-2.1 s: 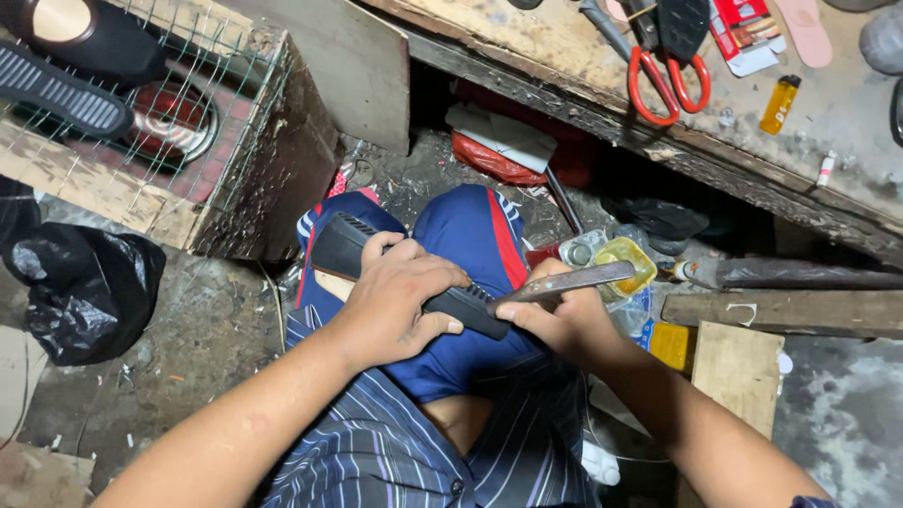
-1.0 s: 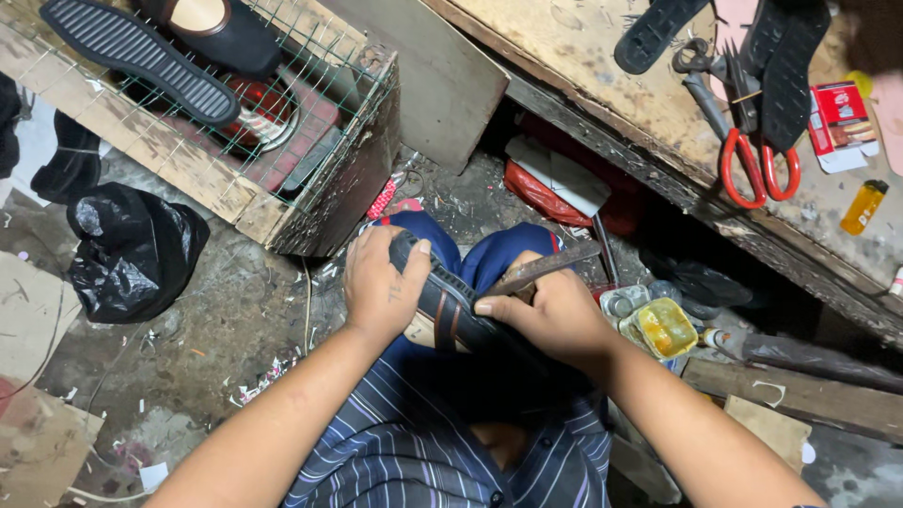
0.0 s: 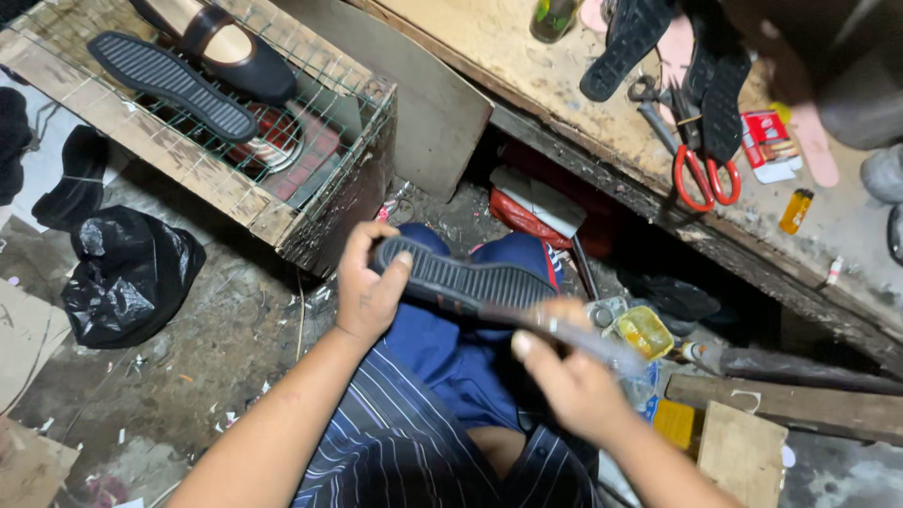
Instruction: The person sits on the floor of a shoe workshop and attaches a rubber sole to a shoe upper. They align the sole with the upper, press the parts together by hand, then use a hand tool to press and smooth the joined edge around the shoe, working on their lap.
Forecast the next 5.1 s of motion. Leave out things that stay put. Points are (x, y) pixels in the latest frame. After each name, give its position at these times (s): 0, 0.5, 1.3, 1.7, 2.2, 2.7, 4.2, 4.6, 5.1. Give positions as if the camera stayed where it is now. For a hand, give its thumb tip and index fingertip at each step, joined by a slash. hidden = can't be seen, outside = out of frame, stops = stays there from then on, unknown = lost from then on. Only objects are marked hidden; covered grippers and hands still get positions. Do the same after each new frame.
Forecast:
black strap shoe on a wooden last: (466, 284) (482, 277) (488, 280) (479, 276) (506, 270) (507, 279) (482, 288) stops
cobbler's hammer with wooden handle: (562, 333) (761, 439) (755, 446) (545, 281) (546, 315) (569, 325) (601, 309) (565, 308) (527, 304)
left hand: (404, 258)/(394, 237) (423, 271)/(415, 251) (423, 268)/(417, 249) (456, 312)/(456, 251) (482, 282)/(495, 238) (487, 276)/(501, 245) (494, 315)/(546, 254) (516, 330)/(525, 235) (443, 269)/(432, 257)
right hand: (521, 351)/(522, 326) (558, 403)/(571, 387) (539, 369)/(554, 352) (557, 358)/(563, 339) (547, 374)/(559, 366) (573, 384)/(585, 370) (590, 368)/(601, 366) (558, 362)/(575, 356) (545, 354)/(557, 357)

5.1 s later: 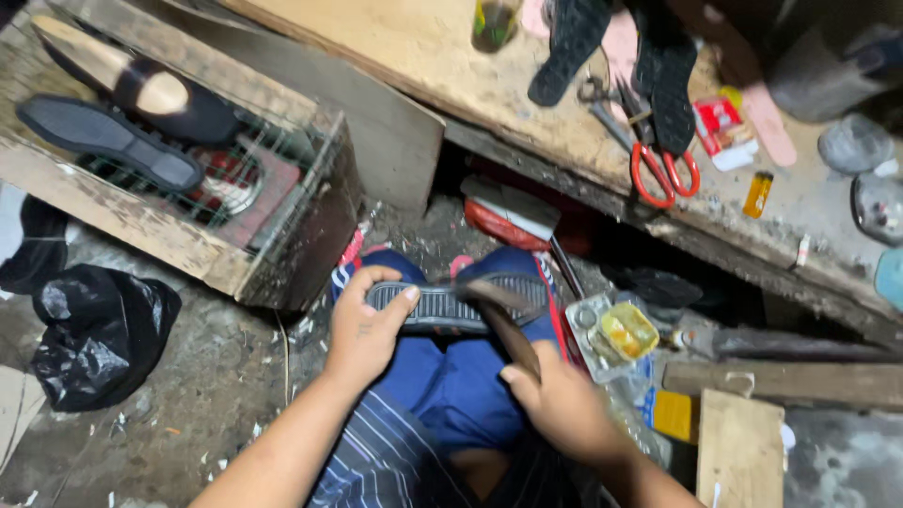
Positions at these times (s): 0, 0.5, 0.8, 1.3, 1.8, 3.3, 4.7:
black strap shoe on a wooden last: (451, 308) (462, 299) (458, 298) (466, 298) (437, 298) (457, 297) (431, 355)
cobbler's hammer with wooden handle: (501, 319) (471, 313) (480, 308) (464, 308) (535, 311) (541, 318) (499, 302)
left hand: (411, 294)/(400, 282) (407, 286)/(392, 274) (405, 276)/(402, 269) (417, 333)/(407, 278) (406, 330)/(398, 283) (424, 306)/(446, 263) (407, 302)/(411, 284)
right hand: (524, 368)/(537, 370) (501, 386)/(515, 364) (490, 367)/(512, 351) (477, 370)/(491, 353) (542, 396)/(551, 392) (541, 388)/(551, 373) (466, 333)/(475, 329)

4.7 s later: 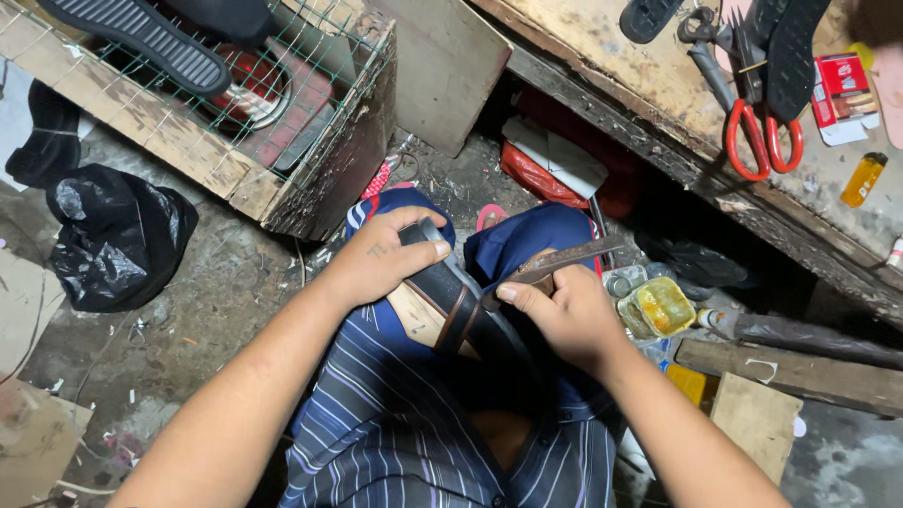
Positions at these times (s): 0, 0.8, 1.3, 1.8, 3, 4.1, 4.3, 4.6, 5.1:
black strap shoe on a wooden last: (463, 310) (467, 310) (461, 298) (461, 296) (468, 301) (440, 301) (442, 293) (441, 296) (430, 292)
cobbler's hammer with wooden handle: (546, 265) (615, 318) (624, 356) (569, 357) (605, 377) (521, 240) (511, 217) (541, 297) (488, 289)
left hand: (444, 251)/(448, 232) (442, 243)/(446, 235) (428, 231)/(436, 216) (432, 232)/(436, 222) (432, 238)/(441, 222) (439, 233)/(441, 230) (433, 200)/(441, 211) (419, 209)/(443, 217) (417, 206)/(433, 224)
right hand: (506, 294)/(515, 290) (580, 339)/(571, 322) (595, 373)/(611, 325) (540, 353)/(543, 315) (567, 378)/(583, 341) (503, 261)/(524, 289) (485, 245)/(515, 254) (498, 301)/(518, 300) (448, 283)/(470, 284)

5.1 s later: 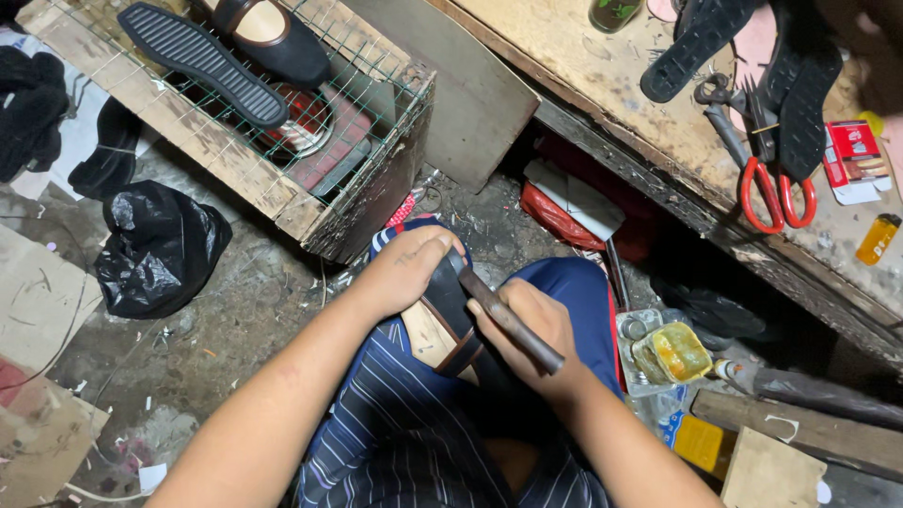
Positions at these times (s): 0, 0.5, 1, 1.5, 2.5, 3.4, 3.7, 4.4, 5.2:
black strap shoe on a wooden last: (451, 322) (452, 319) (450, 325) (453, 324) (459, 340) (436, 319) (421, 290) (387, 239) (387, 233)
cobbler's hammer with wooden handle: (509, 322) (501, 318) (552, 291) (568, 246) (630, 304) (553, 384) (603, 413) (559, 330) (485, 321)
left hand: (445, 240)/(458, 257) (440, 242)/(454, 258) (447, 250)/(457, 265) (445, 246)/(459, 265) (497, 381)/(491, 309) (404, 313)/(449, 307) (394, 290)/(422, 266) (372, 261)/(401, 230) (390, 264)/(398, 237)
right hand: (471, 314)/(492, 316) (464, 309)/(488, 310) (526, 318)/(530, 306) (499, 277)/(502, 278) (566, 330)/(584, 310) (495, 384)/(524, 353) (536, 379)/(570, 387) (532, 363)/(544, 322) (450, 315)/(461, 282)

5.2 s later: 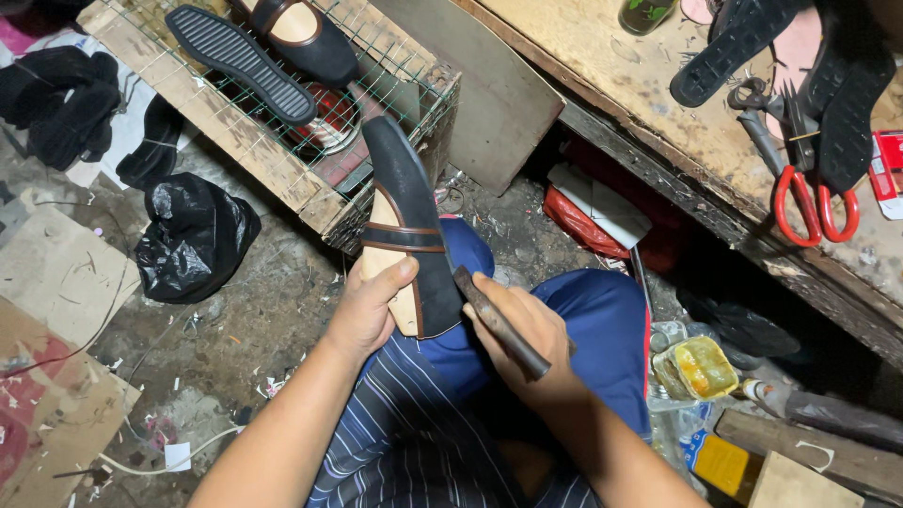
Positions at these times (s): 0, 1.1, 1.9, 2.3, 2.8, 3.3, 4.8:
black strap shoe on a wooden last: (408, 233) (407, 234) (409, 236) (405, 235) (390, 276) (380, 283) (433, 293)
cobbler's hammer with wooden handle: (501, 325) (505, 362) (498, 320) (496, 274) (472, 319) (511, 365) (508, 360)
left hand: (410, 263)/(418, 236) (404, 247)/(417, 230) (401, 247)/(417, 231) (408, 261)/(416, 236) (384, 192)/(371, 179) (335, 190)/(338, 191) (435, 205)/(430, 212)
right hand: (466, 316)/(478, 285) (478, 352)/(482, 315) (471, 318)/(502, 267) (459, 271)/(468, 254) (452, 329)/(456, 286) (502, 350)/(495, 312) (493, 357)/(499, 345)

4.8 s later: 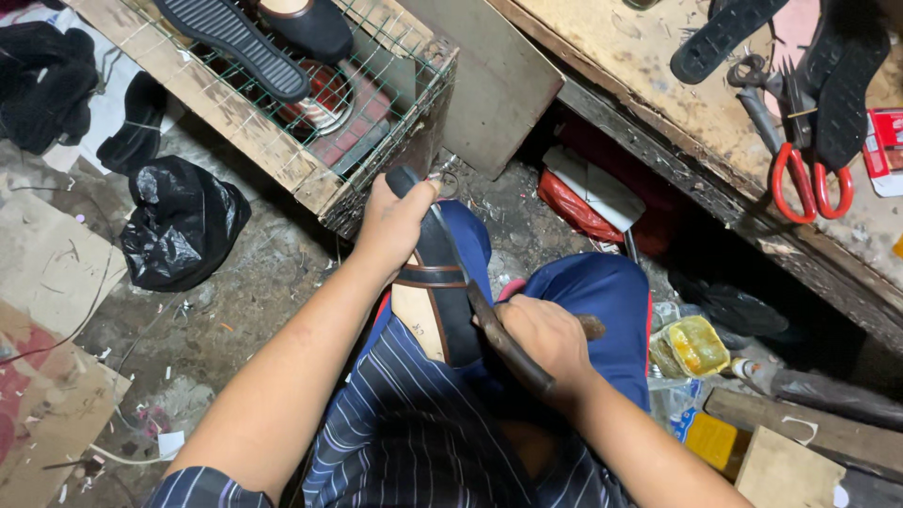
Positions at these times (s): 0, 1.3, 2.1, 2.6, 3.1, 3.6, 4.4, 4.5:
black strap shoe on a wooden last: (430, 275) (412, 268) (432, 278) (429, 275) (425, 275) (430, 291) (435, 310) (442, 316)
cobbler's hammer with wooden handle: (508, 340) (497, 308) (517, 319) (502, 314) (490, 302) (493, 305) (495, 328) (487, 289)
left hand: (432, 186)/(427, 193) (380, 177)/(393, 191) (415, 188)/(418, 201) (415, 184)/(416, 197) (414, 186)/(419, 196) (428, 203)/(412, 182) (439, 211)/(433, 209) (442, 212)/(433, 209)
right hand: (492, 338)/(499, 325) (467, 302)/(493, 304) (481, 316)/(505, 318) (465, 305)/(496, 309) (454, 292)/(477, 294) (455, 294)/(478, 296) (459, 305)/(477, 304) (455, 281)/(477, 283)

